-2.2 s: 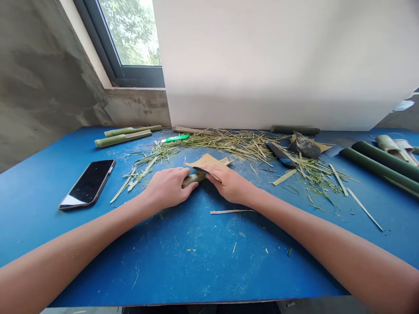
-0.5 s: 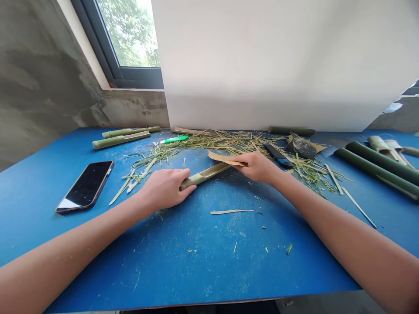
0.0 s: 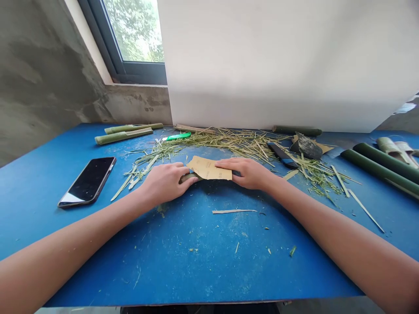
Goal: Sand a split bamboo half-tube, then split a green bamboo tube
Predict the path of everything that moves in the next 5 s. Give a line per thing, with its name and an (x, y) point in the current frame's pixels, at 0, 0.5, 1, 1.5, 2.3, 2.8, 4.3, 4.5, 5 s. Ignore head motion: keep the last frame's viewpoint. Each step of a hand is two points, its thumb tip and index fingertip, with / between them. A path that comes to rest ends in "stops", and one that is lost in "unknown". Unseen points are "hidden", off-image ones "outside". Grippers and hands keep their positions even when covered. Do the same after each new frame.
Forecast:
folded sandpaper sheet: (209, 169) (225, 160) (213, 164) (230, 157) (223, 157) (215, 166) (209, 171) (223, 165) (212, 170)
split bamboo half-tube: (196, 178) (202, 176) (206, 174) (207, 172) (206, 176) (206, 178) (210, 184) (212, 183) (209, 181)
left hand: (197, 180)/(185, 181) (195, 185)/(190, 179) (199, 180)/(193, 178) (197, 178)/(192, 177) (200, 185)/(188, 184) (201, 183)/(192, 184) (206, 191)/(199, 190) (206, 191)/(199, 190) (203, 187)/(197, 182)
right hand: (226, 175)/(211, 166) (227, 168)/(222, 172) (220, 169)/(210, 166) (226, 162)/(217, 158) (223, 165)/(215, 159) (220, 170)/(212, 169) (220, 174)/(211, 174) (228, 172)/(222, 172) (222, 172)/(215, 173)

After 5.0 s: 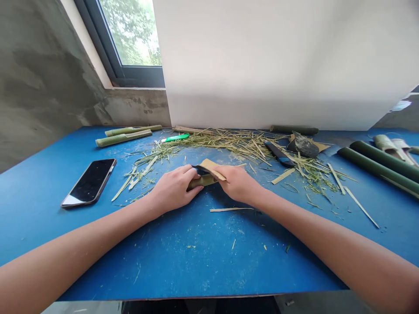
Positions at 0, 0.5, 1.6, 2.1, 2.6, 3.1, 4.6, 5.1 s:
folded sandpaper sheet: (209, 169) (226, 158) (208, 171) (212, 165) stops
right hand: (219, 170)/(213, 172) (228, 167)/(222, 168) (220, 173)/(210, 171) (220, 174)/(210, 168) (215, 179)/(208, 167) (212, 179)/(207, 166) (208, 184)/(204, 166) (209, 184)/(204, 166)

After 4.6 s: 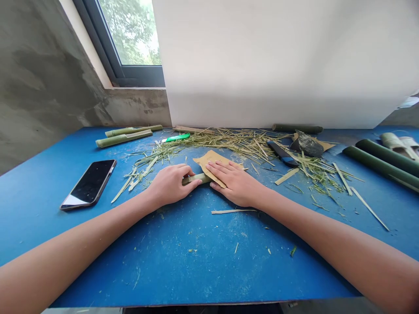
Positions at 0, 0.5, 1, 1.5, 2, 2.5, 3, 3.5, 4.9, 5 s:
folded sandpaper sheet: (213, 166) (214, 166) (224, 157) (225, 162) (229, 158) (222, 162) (218, 162) (214, 166) (228, 160) (228, 160)
right hand: (209, 185)/(204, 167) (210, 186)/(205, 167) (223, 166)/(218, 159) (222, 173)/(216, 163) (220, 168)/(221, 158) (215, 171)/(210, 163) (212, 178)/(203, 167) (215, 169)/(205, 160) (230, 167)/(224, 164) (228, 166)/(223, 164)

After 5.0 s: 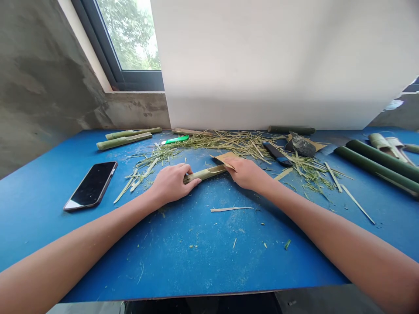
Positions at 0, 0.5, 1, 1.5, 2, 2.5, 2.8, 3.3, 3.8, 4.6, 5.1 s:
folded sandpaper sheet: (226, 160) (214, 166) (221, 161) (211, 171) (221, 161) (220, 161) (214, 166) stops
right hand: (227, 167)/(221, 165) (217, 171)/(210, 171) (219, 168)/(218, 173) (215, 177)/(203, 173) (221, 170)/(216, 170) (220, 167)/(214, 167) (217, 177)/(208, 168) (213, 178)/(204, 169) (213, 178)/(204, 172) stops

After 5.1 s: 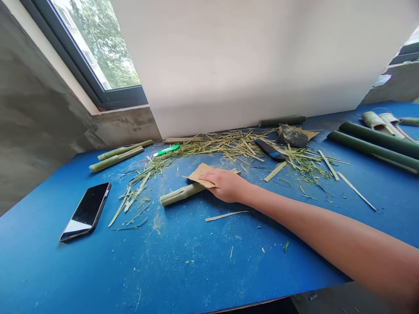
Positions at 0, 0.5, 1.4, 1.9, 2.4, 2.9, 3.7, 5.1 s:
folded sandpaper sheet: (202, 175) (204, 174) (213, 164) (208, 169) (214, 164) (200, 175) (213, 162) (203, 171)
right hand: (206, 186)/(197, 181) (205, 182)/(197, 180) (209, 174)/(201, 170) (211, 177)/(201, 171) (209, 173)/(202, 168) (205, 177)/(195, 172) (209, 172)/(202, 168) (205, 178)/(197, 178)

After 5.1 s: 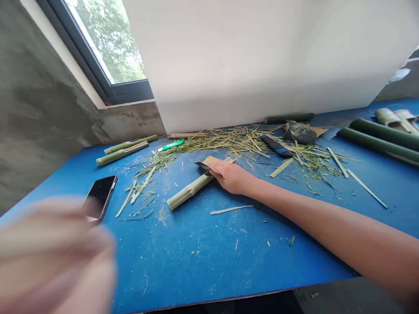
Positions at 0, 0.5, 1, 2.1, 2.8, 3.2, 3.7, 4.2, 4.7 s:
folded sandpaper sheet: (209, 166) (209, 166) (209, 165) (205, 169) (212, 163) (217, 158) (219, 159) (207, 166) (216, 164)
right hand: (211, 173)/(202, 172) (210, 173)/(201, 172) (210, 173)/(201, 170) (211, 173)/(201, 168) (214, 170)/(206, 168) (218, 167)/(210, 164) (222, 165)/(215, 160) (212, 171)/(203, 164) (216, 169)/(208, 164)

